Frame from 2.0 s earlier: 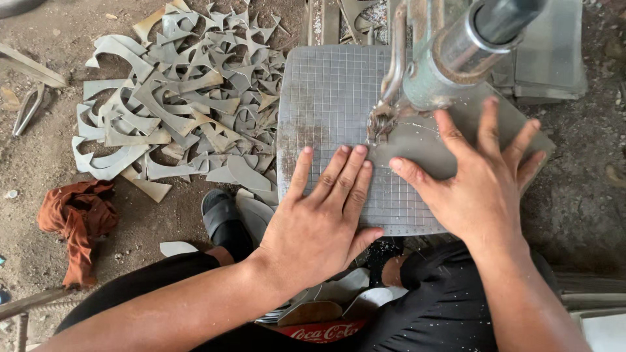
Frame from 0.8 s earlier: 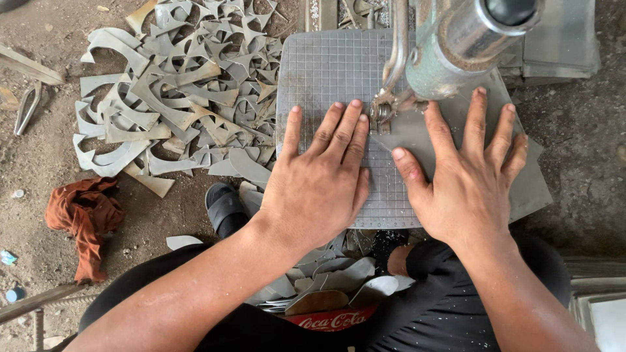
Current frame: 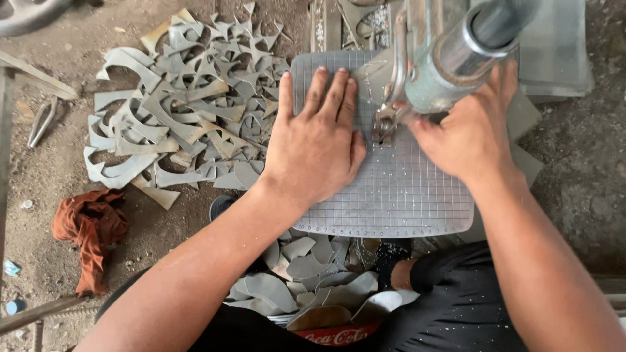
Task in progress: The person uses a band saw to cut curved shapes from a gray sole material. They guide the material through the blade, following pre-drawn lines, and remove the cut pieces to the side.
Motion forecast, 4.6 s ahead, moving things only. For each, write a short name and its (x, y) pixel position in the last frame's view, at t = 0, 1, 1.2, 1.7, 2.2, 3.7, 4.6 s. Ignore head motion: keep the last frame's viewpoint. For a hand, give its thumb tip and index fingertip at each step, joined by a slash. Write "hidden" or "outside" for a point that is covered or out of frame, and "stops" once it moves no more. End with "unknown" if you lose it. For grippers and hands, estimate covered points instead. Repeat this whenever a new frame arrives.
small gray sole sheet: (430, 112) (352, 123) (350, 128) (349, 121) (345, 119) (320, 102) (307, 106)
left hand: (359, 127)/(348, 72) (324, 187)/(319, 133) (321, 217)/(312, 191) (371, 196)/(338, 105) (378, 194)/(343, 101) (387, 158)/(328, 86) (373, 170)/(345, 95)
right hand: (402, 108)/(417, 97) (401, 223)/(393, 209) (422, 227)/(423, 208) (418, 203)/(424, 190) (419, 200)/(431, 185) (422, 136)/(427, 124) (428, 90)/(422, 65)

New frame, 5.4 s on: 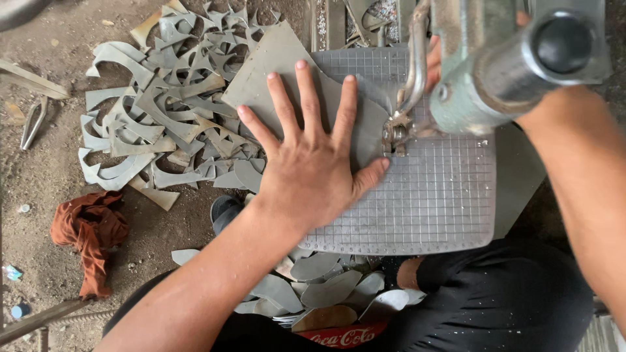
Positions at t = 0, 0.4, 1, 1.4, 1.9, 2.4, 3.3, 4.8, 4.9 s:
small gray sole sheet: (303, 103) (327, 196) (372, 222) (380, 216) (384, 210) (387, 196) (389, 172) (386, 152) (387, 154)
left hand: (386, 160)/(348, 80) (371, 244)/(335, 169) (379, 313)/(364, 216) (384, 300)/(370, 212) (386, 285)/(376, 209) (391, 267)/(371, 186) (412, 232)/(366, 139) (409, 167)/(375, 94) (367, 156)/(364, 110)
right hand: (454, 59)/(450, 40) (408, 231)/(405, 198) (419, 248)/(403, 208) (421, 243)/(414, 208) (415, 247)/(420, 209) (415, 224)/(422, 191) (414, 185)/(419, 151) (430, 133)/(422, 123) (426, 140)/(429, 120)

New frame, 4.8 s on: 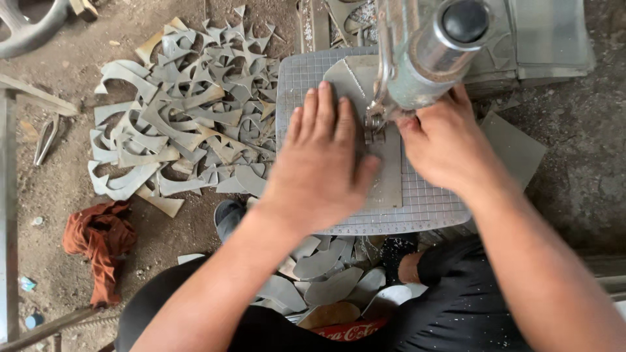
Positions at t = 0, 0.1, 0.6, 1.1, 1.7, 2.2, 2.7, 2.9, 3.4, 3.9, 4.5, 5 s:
small gray sole sheet: (364, 137) (365, 138) (355, 127) (354, 113) (352, 110) (348, 102) (342, 100) (338, 100) (330, 94) (318, 101) (307, 113) (302, 125)
left hand: (382, 146)/(347, 81) (344, 140)/(340, 98) (341, 135)/(335, 76) (339, 106)/(340, 50) (365, 83)/(356, 45) (357, 68)/(367, 25) (365, 76)/(378, 49) (365, 72)/(378, 42) (359, 77)/(370, 45) (338, 71)/(334, 41) (317, 84)/(303, 59) (303, 91)/(277, 78)
right hand: (405, 117)/(398, 109) (400, 122)/(403, 105) (395, 120)/(392, 77) (396, 100)/(380, 30) (384, 92)/(378, 31) (404, 162)/(405, 123) (413, 121)/(399, 96) (408, 117)/(391, 67) (414, 116)/(411, 85) (404, 87)/(409, 67) (379, 165)/(398, 143) (379, 162)/(392, 141)

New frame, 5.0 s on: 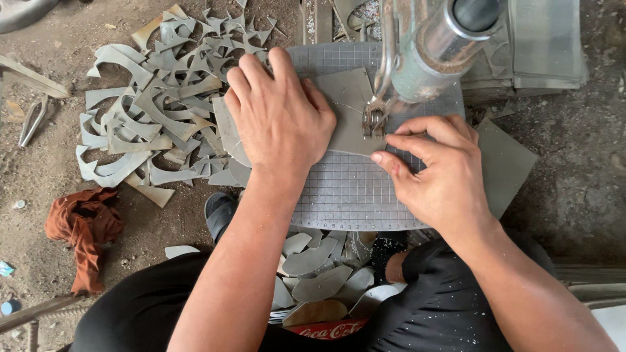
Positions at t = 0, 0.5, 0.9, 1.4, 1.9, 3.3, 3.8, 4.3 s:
small gray sole sheet: (303, 117) (306, 147) (310, 153) (311, 132) (310, 117) hidden hidden hidden
large gray sheet with traced lines: (504, 166) (504, 166) (504, 166) (504, 166) (504, 166) (491, 174) (439, 211) (314, 301)
left hand: (307, 85)/(282, 70) (338, 194)/(336, 145) (345, 190)/(337, 142) (337, 163)/(337, 118) (347, 139)/(336, 96) (384, 243)/(377, 228) (585, 309)/(544, 249) (322, 316)/(307, 276)
right hand: (377, 159)/(391, 139) (397, 139)/(388, 126) (403, 125)/(394, 118) (392, 120)/(395, 100) (405, 104)/(403, 96) (505, 200)/(519, 209) unknown

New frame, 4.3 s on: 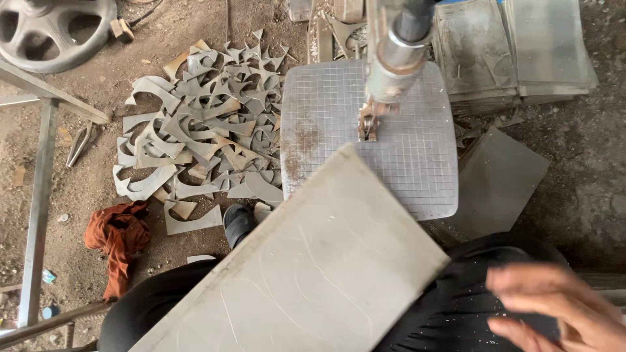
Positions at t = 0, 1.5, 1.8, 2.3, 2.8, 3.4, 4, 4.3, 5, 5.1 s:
large gray sheet with traced lines: (303, 279) (252, 145) (252, 140) (254, 122) (254, 108) (254, 108) (252, 105) (250, 100) (233, 148) (231, 154)
left hand: (309, 291)/(301, 261) (196, 143)/(139, 109) (341, 206)/(334, 137) (347, 189)/(342, 116) (348, 180)/(343, 107) (353, 174)/(340, 101) (354, 166)/(340, 90) (355, 163)/(338, 85) (331, 183)/(334, 131) (329, 186)/(337, 136)
right hand: (494, 312)/(485, 273) (365, 214)/(400, 141) (364, 215)/(392, 140) (367, 206)/(394, 102) (365, 194)/(387, 93) (368, 182)/(385, 98) (370, 177)/(377, 70) (371, 172)/(376, 76) (379, 165)/(375, 74) (379, 164)/(373, 75)

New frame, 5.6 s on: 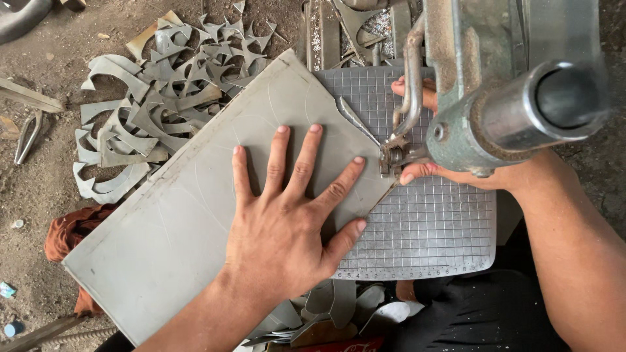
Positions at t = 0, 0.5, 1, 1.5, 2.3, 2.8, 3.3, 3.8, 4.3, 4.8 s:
large gray sheet with traced lines: (230, 205) (236, 210) (246, 210) (295, 295) (494, 312) (484, 294) (468, 286) (472, 272) (476, 256) (480, 240)
thin gray offcut strip: (357, 119) (357, 119) (361, 104) (364, 64) (364, 64) (364, 64) (364, 64) (364, 64) hidden hidden
left hand: (362, 227)/(358, 163) (372, 211)/(356, 150) (380, 194)/(355, 133) (349, 241)/(329, 180) (381, 304)/(370, 231) (374, 305)/(364, 224) (357, 273)/(362, 204) (359, 256)/(366, 189) (361, 229)/(368, 164) (367, 204)/(369, 137)
right hand: (407, 183)/(402, 96) (408, 166)/(406, 103) (415, 159)/(403, 106) (446, 206)/(455, 186) (441, 281)/(465, 228) (437, 276)/(462, 227) (419, 256)/(443, 201) (422, 238)/(447, 172) (422, 206)/(445, 150) (422, 181)/(439, 138)

